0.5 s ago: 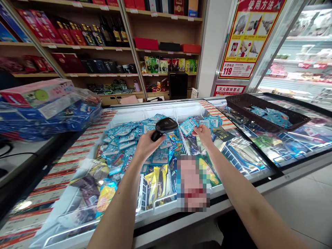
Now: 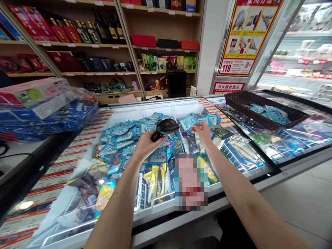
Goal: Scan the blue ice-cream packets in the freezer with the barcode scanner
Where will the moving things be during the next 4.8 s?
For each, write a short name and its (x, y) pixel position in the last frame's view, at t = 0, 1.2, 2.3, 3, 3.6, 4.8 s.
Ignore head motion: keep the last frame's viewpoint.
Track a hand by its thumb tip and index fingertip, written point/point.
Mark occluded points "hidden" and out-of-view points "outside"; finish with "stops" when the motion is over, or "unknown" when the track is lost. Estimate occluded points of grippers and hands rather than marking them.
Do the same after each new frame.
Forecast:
black handheld barcode scanner: (165, 128) (169, 132) (160, 124) (155, 121) (153, 123) (153, 126)
small blue packet: (189, 122) (189, 122) (207, 122) (204, 124) (204, 124) hidden
left hand: (166, 138)/(161, 139) (170, 141)/(163, 143) (162, 135)/(157, 136) (157, 133)/(153, 135) (155, 134)/(150, 136) (154, 135)/(149, 137)
right hand: (194, 125)/(197, 126) (193, 125)/(197, 125) (203, 126)/(207, 122) (194, 130)/(194, 128) (177, 134)/(178, 135) (186, 129)/(190, 125)

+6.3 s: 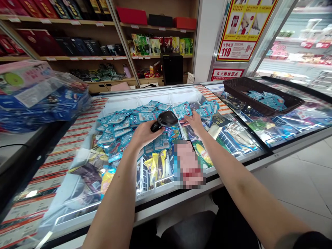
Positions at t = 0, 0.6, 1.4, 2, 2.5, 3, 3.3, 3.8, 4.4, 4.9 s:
black handheld barcode scanner: (166, 120) (163, 117) (160, 116) (159, 116) (158, 116) (157, 116) (159, 117) (163, 119) stops
small blue packet: (183, 110) (185, 110) (197, 115) (197, 115) (197, 115) hidden hidden hidden hidden hidden
small blue packet: hidden hidden hidden hidden (167, 127) (177, 121) (184, 113) (184, 111) (188, 117) (192, 114)
left hand: (164, 130)/(159, 130) (162, 128)/(157, 127) (159, 126)/(155, 126) (158, 126)/(154, 126) (157, 126)/(153, 125) (157, 126)/(153, 126) (158, 127)/(154, 126) (161, 129)/(156, 131) stops
right hand: (184, 115)/(188, 115) (186, 113)/(189, 112) (172, 130)/(172, 129) (169, 137)/(170, 132) (171, 132)/(173, 127) (182, 119)/(183, 116) (190, 113)/(191, 112) (190, 113)/(192, 112) (194, 114)/(196, 112) (191, 115)/(198, 110)

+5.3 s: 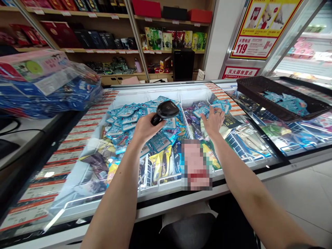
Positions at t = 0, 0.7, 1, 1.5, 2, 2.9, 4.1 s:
black handheld barcode scanner: (166, 111) (153, 104) (155, 106) (160, 108) (168, 114) (168, 113) (152, 106)
small blue packet: hidden (170, 125) (177, 123) (185, 120) (194, 112) (198, 111) (198, 112)
left hand: (165, 122)/(160, 122) (155, 115)/(151, 118) (156, 117)/(152, 119) (160, 119)/(156, 121) (167, 125)/(163, 125) (166, 124)/(162, 125) (153, 117)/(149, 118)
right hand: (203, 113)/(210, 107) (178, 133)/(173, 127) (182, 124)/(186, 123) (185, 123)/(189, 113) (194, 113)/(200, 116) (199, 113)/(200, 113) (198, 118)/(198, 114)

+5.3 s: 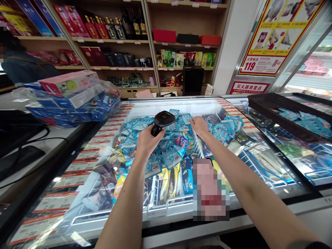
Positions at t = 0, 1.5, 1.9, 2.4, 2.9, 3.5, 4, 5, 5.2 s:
black handheld barcode scanner: (163, 120) (182, 130) (183, 130) (170, 122) (168, 122) (165, 120) (166, 121) (169, 122) (169, 123)
small blue packet: (186, 120) (203, 121) (204, 121) (217, 122) (213, 123) (213, 123) (213, 123) hidden hidden
left hand: (164, 131)/(160, 133) (181, 141)/(175, 142) (181, 140)/(176, 141) (171, 133)/(165, 135) (169, 132)/(165, 134) (167, 131)/(163, 134) (168, 131)/(163, 134) stops
right hand: (190, 119)/(192, 122) (205, 124)/(208, 126) (206, 123)/(209, 125) (220, 123)/(224, 118) (199, 131)/(195, 128) (193, 137)/(187, 134) (195, 130)/(195, 132) (190, 129)/(191, 119) (192, 129)/(195, 121)

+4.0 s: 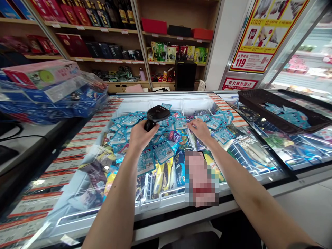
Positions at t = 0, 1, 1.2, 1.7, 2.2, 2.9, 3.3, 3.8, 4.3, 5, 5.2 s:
black handheld barcode scanner: (157, 116) (159, 117) (159, 117) (169, 121) (175, 126) (175, 127) (173, 123) (169, 120) (158, 120) (148, 123) (150, 124)
small blue packet: hidden (179, 116) (183, 118) (198, 117) (197, 119) (197, 119) (207, 116) (213, 116) hidden hidden hidden
left hand: (158, 126)/(154, 129) (160, 127)/(156, 129) (160, 127)/(156, 129) (168, 132)/(164, 133) (174, 136)/(167, 138) (175, 137)/(168, 138) (172, 134)/(166, 134) (170, 131)/(163, 132) (160, 132)/(154, 133) (150, 135)/(145, 133) (150, 135)/(146, 134)
right hand: (187, 124)/(187, 127) (181, 124)/(182, 114) (184, 124)/(186, 116) (202, 119)/(204, 120) (200, 120)/(203, 121) (201, 120)/(204, 121) (211, 118)/(214, 113) (217, 118)/(219, 112) (206, 121)/(204, 119) (169, 145)/(166, 140) (167, 148)/(166, 141)

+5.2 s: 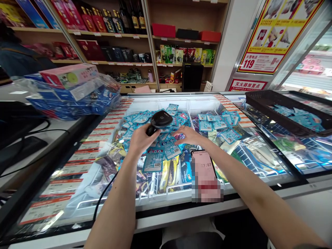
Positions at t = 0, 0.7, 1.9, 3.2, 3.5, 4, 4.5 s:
black handheld barcode scanner: (160, 121) (172, 124) (179, 127) (157, 119) (153, 119) (150, 120) (154, 123)
small blue packet: hidden (195, 125) (200, 120) (215, 120) hidden hidden hidden
left hand: (160, 131)/(155, 131) (172, 135)/(167, 134) (178, 138)/(172, 138) (160, 129)/(156, 131) (154, 130)/(150, 132) (152, 130)/(148, 131) (154, 135)/(151, 133)
right hand: (175, 144)/(173, 138) (203, 124)/(206, 124) (209, 120)/(212, 121) (211, 122)/(210, 124) (186, 137)/(185, 138) (168, 146)/(169, 145) (155, 165)/(162, 155)

